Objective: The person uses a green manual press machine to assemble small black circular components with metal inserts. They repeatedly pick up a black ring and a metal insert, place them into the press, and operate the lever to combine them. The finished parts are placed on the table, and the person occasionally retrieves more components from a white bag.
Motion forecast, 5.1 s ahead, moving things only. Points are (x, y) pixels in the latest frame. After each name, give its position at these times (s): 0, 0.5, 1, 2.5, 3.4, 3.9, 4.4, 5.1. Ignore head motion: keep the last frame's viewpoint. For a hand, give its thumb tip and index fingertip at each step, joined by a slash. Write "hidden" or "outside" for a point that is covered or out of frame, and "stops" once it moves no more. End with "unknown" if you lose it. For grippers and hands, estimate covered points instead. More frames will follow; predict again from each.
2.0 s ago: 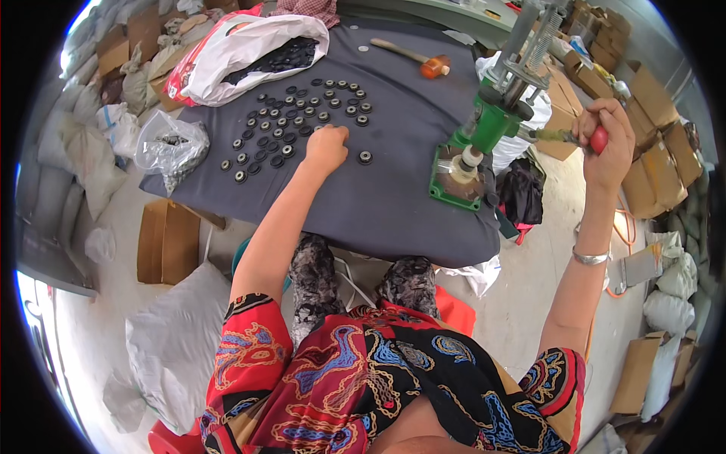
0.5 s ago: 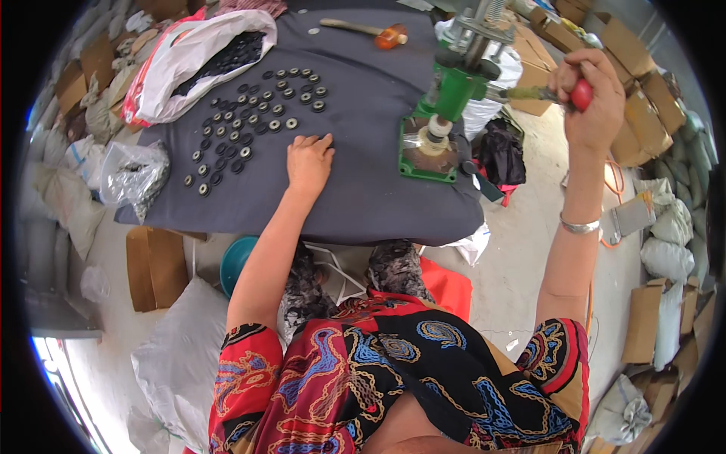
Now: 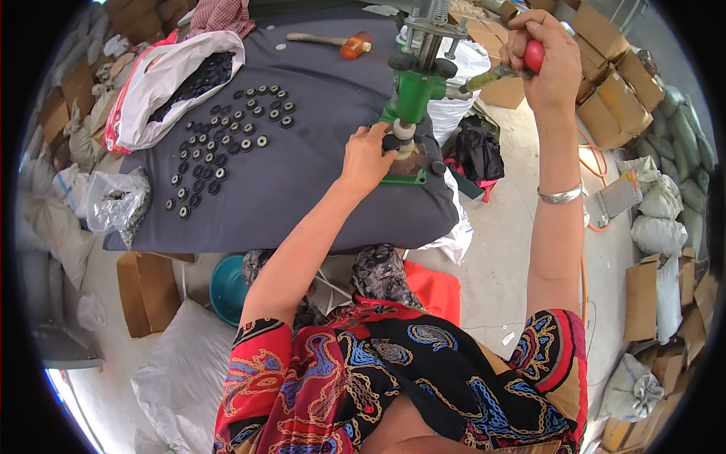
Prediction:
press lever with red knob: (495, 75) (485, 111) (475, 134) (492, 101) stops
black wheel with metal insert: (262, 141) (262, 141) (262, 141) (262, 141) (262, 141) (262, 141) (262, 141) (269, 174)
black plastic ring: (213, 187) (213, 187) (213, 187) (213, 187) (233, 183) (246, 181) (259, 187) hidden
left hand: (392, 153)/(386, 127) (402, 146)/(390, 122) (288, 140)/(273, 125) (282, 189)/(279, 170) (230, 200)/(224, 186) (256, 183)/(247, 172) (266, 186)/(265, 174) (282, 178)/(281, 165)
right hand: (533, 26)/(514, 24) (529, 110)/(511, 108) (497, 169)/(487, 166) (542, 85)/(523, 82) (537, 84)/(520, 81) (540, 79)/(521, 75) (542, 80)/(524, 76) (547, 82)/(530, 79)

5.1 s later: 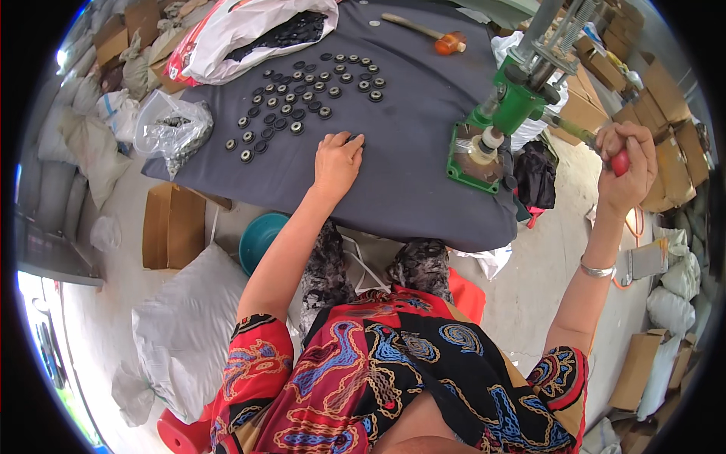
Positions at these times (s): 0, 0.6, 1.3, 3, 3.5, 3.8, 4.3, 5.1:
press lever with red knob: (584, 136) (584, 136) (589, 117) (584, 133) stops
black wheel with metal insert: (353, 141) (357, 149) (469, 147) hidden hidden hidden hidden hidden
black plastic ring: (261, 146) (261, 146) (261, 146) hidden (292, 137) (298, 161) hidden hidden
left hand: (359, 149)/(362, 137) (359, 152)/(360, 139) (466, 157)/(468, 129) (289, 163)/(284, 152) (306, 145)/(298, 134) (302, 166)/(300, 154) (251, 158)/(244, 147) (254, 158)/(248, 147)
right hand: (631, 139)/(619, 131) (632, 140)/(618, 129) (631, 89)/(617, 82) (630, 126)/(619, 122) (631, 123)/(620, 119) (632, 123)/(621, 118) (633, 124)/(622, 119) (637, 127)/(625, 120)

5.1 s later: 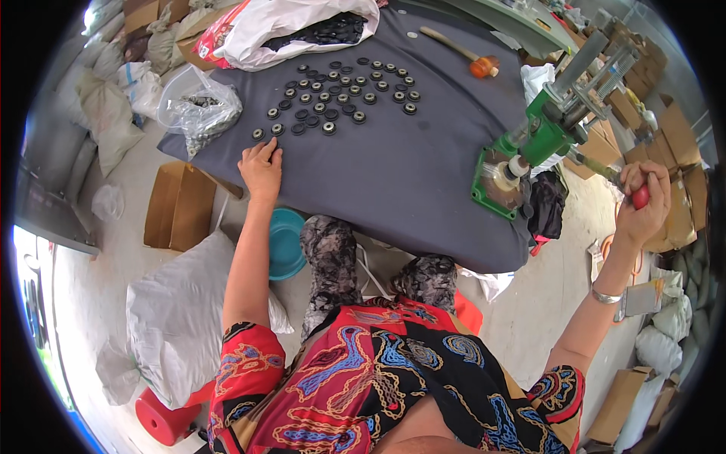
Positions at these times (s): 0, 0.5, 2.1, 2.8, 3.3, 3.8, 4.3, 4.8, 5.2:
press lever with red knob: (606, 173) (610, 175) (586, 204) (602, 182) (603, 180) (605, 181) (605, 180) (606, 180) (613, 175)
black wheel with metal insert: (358, 117) (358, 117) (358, 117) (358, 117) (358, 117) (358, 117) (358, 117) (369, 141) (374, 149)
black plastic ring: (298, 128) (298, 128) (298, 128) (298, 128) (309, 143) (328, 142) (355, 146) hidden hidden
left hand: (278, 152)/(273, 140) (283, 153)/(278, 141) (380, 120)/(371, 99) (368, 151)/(364, 127) (310, 150)/(304, 140) (339, 148)/(332, 140) (359, 148)/(359, 135) (375, 150)/(378, 138) (383, 150)/(386, 138)
right hand: (651, 174)/(641, 166) (650, 173)/(641, 163) (583, 237)/(577, 233) (641, 186)/(631, 182) (641, 187)/(630, 181) (639, 185)/(629, 180) (641, 187)/(631, 179) (642, 191)/(632, 183) (645, 170)/(633, 162)

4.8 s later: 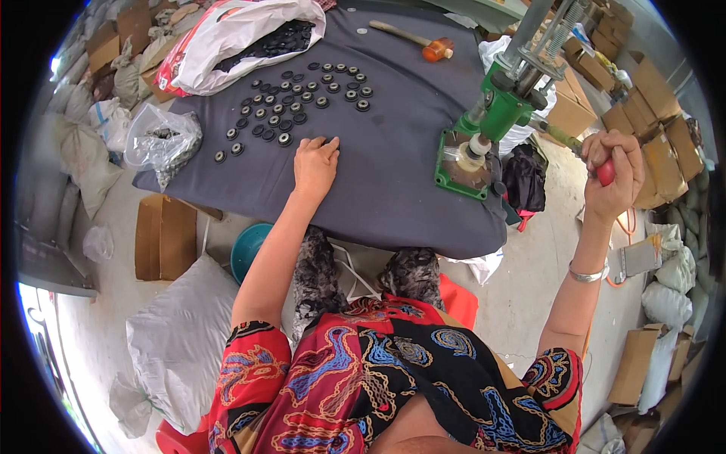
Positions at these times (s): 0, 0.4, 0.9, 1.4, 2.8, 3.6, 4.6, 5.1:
press lever with red knob: (571, 142) (571, 134) (575, 120) (570, 141) (581, 94) stops
black wheel with metal insert: (329, 143) (336, 150) (463, 151) (466, 153) hidden hidden hidden hidden
left hand: (335, 152)/(336, 139) (343, 151)/(343, 138) (461, 162)/(462, 135) (469, 160)/(462, 130) (414, 191)/(416, 175) (417, 194)/(420, 183) (422, 192)/(425, 181) (314, 145)/(315, 131)
right hand: (618, 148)/(605, 142) (618, 125)/(602, 118) (620, 91)/(606, 86) (612, 142)/(596, 135) (488, 165)/(486, 140) (490, 143)/(489, 128) (508, 206)/(508, 205) (399, 159)/(402, 159)

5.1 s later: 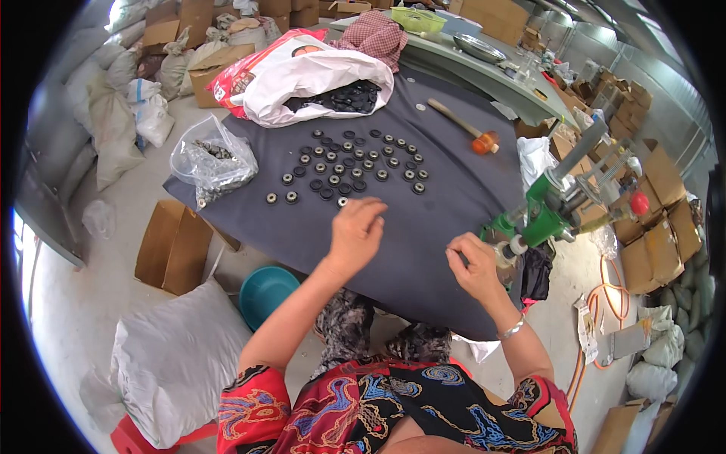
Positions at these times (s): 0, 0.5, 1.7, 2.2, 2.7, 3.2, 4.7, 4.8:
black plastic ring: hidden hidden hidden hidden hidden (391, 228) (412, 258) (412, 258)
left hand: (378, 219)/(383, 208) (293, 96)/(294, 78) (279, 70)/(269, 70) (282, 72)/(273, 71) (281, 77)/(275, 70) (347, 213)/(350, 199) (371, 237)/(372, 231) (381, 245)/(384, 235)
right hand: (452, 251)/(455, 251) (353, 121)/(349, 123) (306, 91)/(303, 80) (303, 95)/(297, 75) (317, 87)/(314, 78) (398, 233)/(393, 223) (433, 278)/(437, 266) (432, 281)/(435, 270)

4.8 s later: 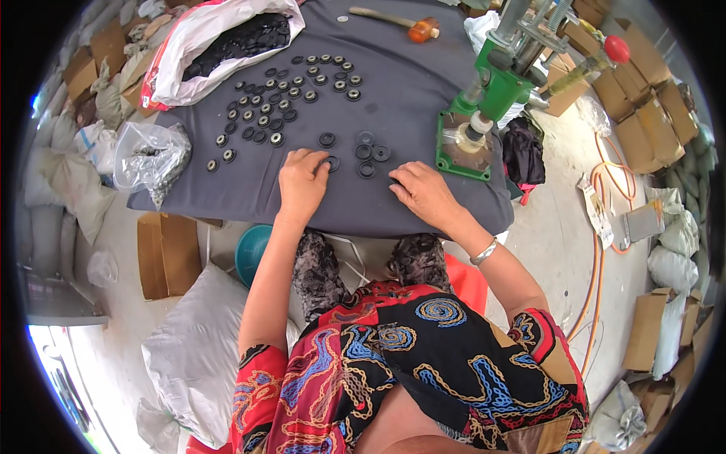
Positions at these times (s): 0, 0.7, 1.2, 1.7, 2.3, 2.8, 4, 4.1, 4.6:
black plastic ring: (363, 152) (365, 142) (367, 134) (386, 159) (359, 165) stops
black plastic disc: (380, 153) (384, 154) (381, 181) stops
black plastic ring: (366, 170) (360, 162) (356, 151) (352, 141) (280, 164) (263, 159) hidden hidden hidden
left hand: (328, 166)/(327, 156) (362, 164)/(363, 160) (360, 143)/(359, 126) (355, 149)/(356, 130) (292, 162)/(284, 149) (274, 154)/(267, 142) (278, 143)/(273, 131) stops
right hand: (395, 187)/(395, 174) (381, 165)/(384, 152) (369, 141)/(371, 134) (389, 157)/(386, 150) (554, 112)/(552, 102) (633, 36)/(619, 21) (613, 16)/(601, 12) (612, 15)/(601, 13) (617, 20)/(604, 14)

